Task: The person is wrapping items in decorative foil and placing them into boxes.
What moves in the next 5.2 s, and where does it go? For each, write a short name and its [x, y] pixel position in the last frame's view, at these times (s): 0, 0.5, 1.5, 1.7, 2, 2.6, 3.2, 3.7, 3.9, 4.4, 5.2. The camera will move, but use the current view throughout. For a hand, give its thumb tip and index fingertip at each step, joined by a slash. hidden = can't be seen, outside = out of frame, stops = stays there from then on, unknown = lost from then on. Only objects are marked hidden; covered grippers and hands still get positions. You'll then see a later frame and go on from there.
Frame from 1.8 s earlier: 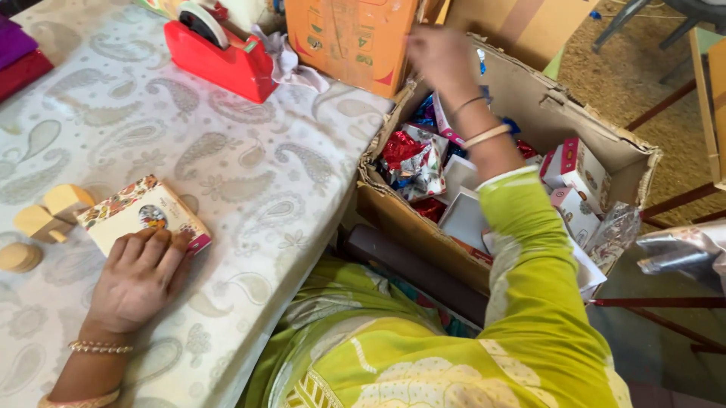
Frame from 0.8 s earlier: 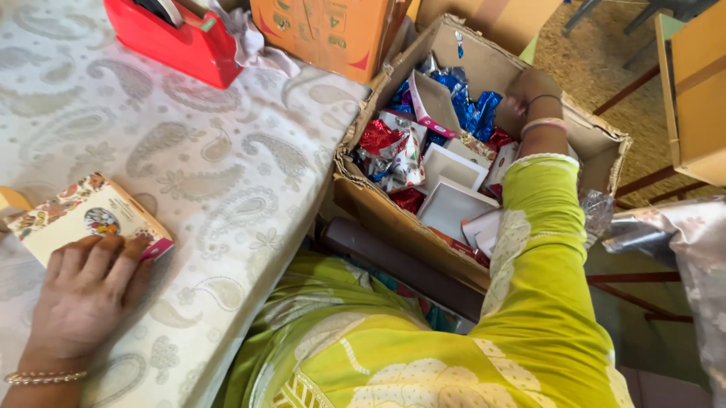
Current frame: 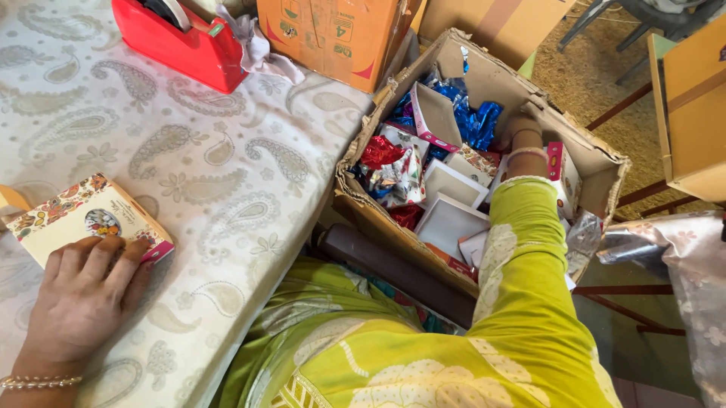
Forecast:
red and silver foil sheet: [491, 155] [507, 141] [312, 120] [114, 223] [18, 296] [26, 324] outside outside outside [13, 249] outside
left hand: [145, 269]/[141, 240] [142, 268]/[140, 240] [125, 285]/[109, 254] [67, 299]/outside outside outside outside outside outside outside outside
right hand: [500, 143]/[507, 137] [510, 131]/[515, 130] [309, 66]/[291, 33] [65, 194]/[8, 159] outside outside outside outside outside outside [36, 367]/[3, 331]

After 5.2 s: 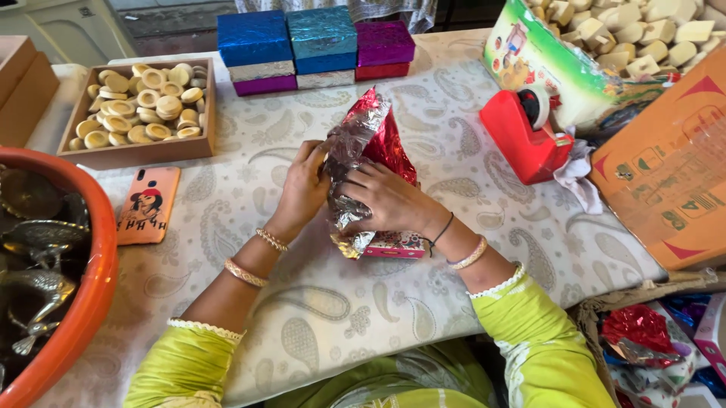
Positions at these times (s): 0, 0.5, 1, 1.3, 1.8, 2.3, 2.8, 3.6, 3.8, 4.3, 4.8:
red and silver foil sheet: [365, 153] [359, 169] [383, 171] [393, 174] [382, 172] [373, 149] [377, 150] [380, 152] [380, 148] [380, 137] [380, 139]
left hand: [321, 171]/[334, 136] [326, 171]/[337, 160] [346, 197]/[341, 181] [348, 195]/[344, 184] [344, 195]/[340, 185] [338, 186]/[340, 178] [340, 181]/[338, 171] [342, 180]/[340, 170] [346, 183]/[343, 168] stops
right hand: [345, 226]/[350, 198] [376, 176]/[367, 168] [418, 133]/[389, 150] [440, 147]/[427, 184] [440, 191]/[382, 162] [376, 170]/[374, 163] [362, 180]/[363, 165] [358, 187]/[357, 170] [357, 183]/[354, 167] [358, 183]/[362, 165] [358, 176]/[362, 171]

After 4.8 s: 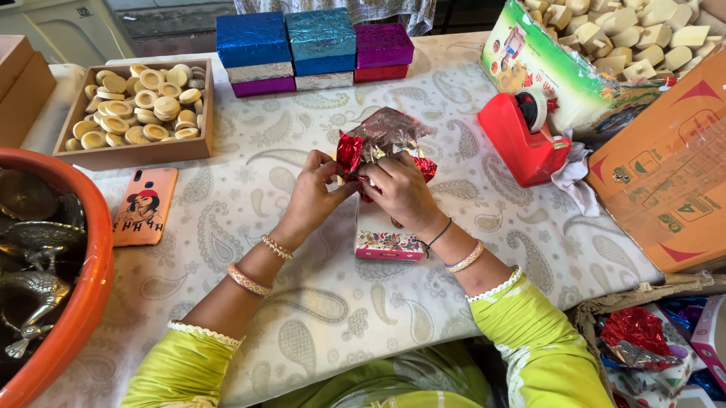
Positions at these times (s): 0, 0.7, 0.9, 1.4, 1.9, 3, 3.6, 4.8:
red and silver foil sheet: [383, 145] [384, 150] [384, 152] [377, 161] [366, 153] [352, 197] [345, 206] [366, 191]
left hand: [355, 186]/[343, 173] [346, 193]/[342, 184] [346, 195]/[344, 185] [349, 196]/[344, 193] [323, 167]/[329, 159] [306, 168]/[298, 153] [272, 149]/[273, 145] [343, 229]/[323, 204]
right hand: [362, 181]/[365, 176] [362, 188]/[364, 176] [362, 188]/[364, 178] [379, 160]/[386, 155] [366, 185]/[383, 178] [328, 206]/[333, 193] [328, 239]/[318, 211] [364, 170]/[362, 131]

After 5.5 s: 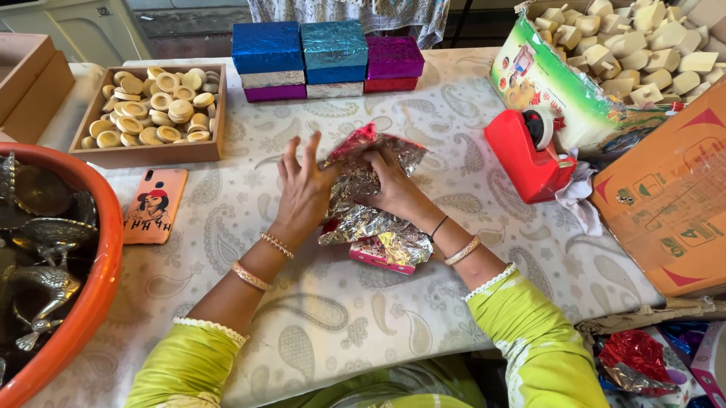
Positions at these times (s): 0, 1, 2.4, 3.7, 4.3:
left hand: [320, 181]/[336, 169] [321, 168]/[318, 147] [321, 174]/[331, 140] [361, 225]/[343, 194] [373, 237]/[394, 200]
right hand: [354, 200]/[361, 155] [374, 163]/[385, 124] [383, 154]/[385, 149] [373, 179]/[359, 159] [404, 155]/[407, 153]

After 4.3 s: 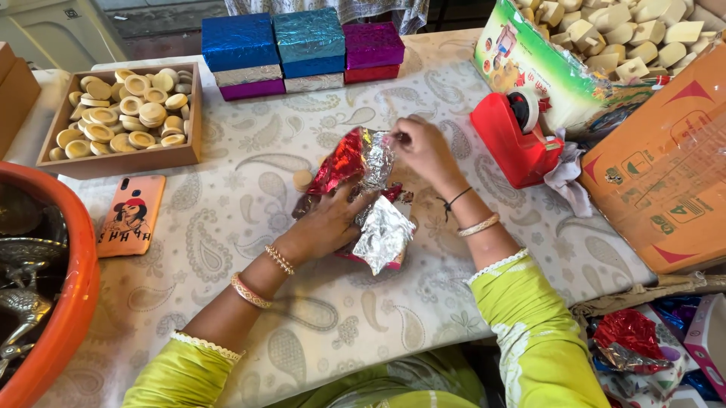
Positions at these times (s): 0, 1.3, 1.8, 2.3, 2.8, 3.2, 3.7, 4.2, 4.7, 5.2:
red and silver foil sheet: [363, 193] [359, 189] [365, 194] [357, 185] [354, 193] [362, 204] [367, 230] [376, 221] [359, 220] [351, 192]
small floral cardboard box: [374, 252] [374, 252] [374, 252] [374, 252] [364, 252] [437, 154] [384, 185] [362, 161] [316, 193] [328, 201]
left hand: [358, 231]/[378, 192] [360, 235]/[390, 210] [360, 239]/[371, 216] [364, 230]/[364, 184] [359, 227]/[354, 176] [358, 246]/[376, 228] [376, 249]/[373, 215] [347, 214]/[354, 202] [348, 231]/[341, 185] [334, 228]/[331, 161]
right hand: [386, 145]/[389, 143] [376, 146]/[382, 121] [391, 130]/[403, 111] [387, 151]/[389, 120] [389, 221]/[363, 175] [460, 145]/[450, 116] [397, 163]/[384, 136] [382, 154]/[387, 122] [367, 202]/[347, 186] [356, 220]/[342, 210]

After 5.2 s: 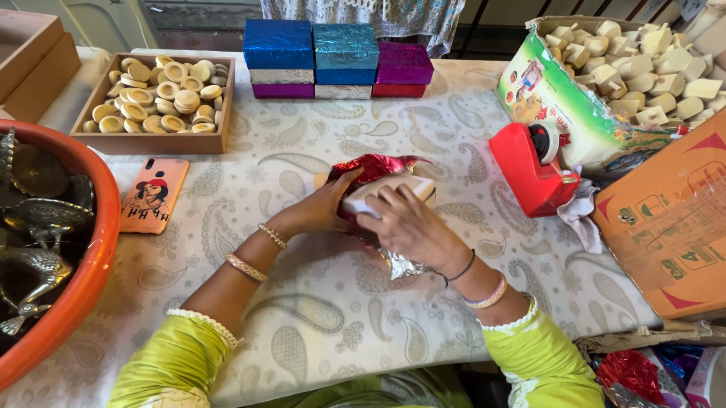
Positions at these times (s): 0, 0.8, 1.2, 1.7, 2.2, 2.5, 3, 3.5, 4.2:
red and silver foil sheet: [374, 198] [370, 208] [373, 205] [375, 215] [373, 202] [386, 201] [377, 215] [389, 219] [388, 210]
small floral cardboard box: [388, 196] [387, 221] [385, 221] [386, 222] [390, 216] [384, 217] [384, 207] [383, 194] [383, 185]
bunch of small wooden pieces: [322, 180] [322, 180] [374, 165] [322, 167] [279, 167] stops
left hand: [353, 231]/[358, 167] [327, 179]/[325, 177] [359, 190]/[378, 162] [314, 174]/[319, 161] [392, 264]/[400, 252] [357, 197]/[359, 181] [314, 200]/[314, 188] [347, 196]/[343, 171] [362, 229]/[346, 189]
right hand: [378, 226]/[367, 214] [406, 245]/[382, 190] [406, 243]/[383, 189] [404, 248]/[382, 189] [399, 241]/[387, 184] [400, 248]/[379, 186] [391, 226]/[385, 170] [388, 211]/[389, 170] [416, 166]/[405, 152]

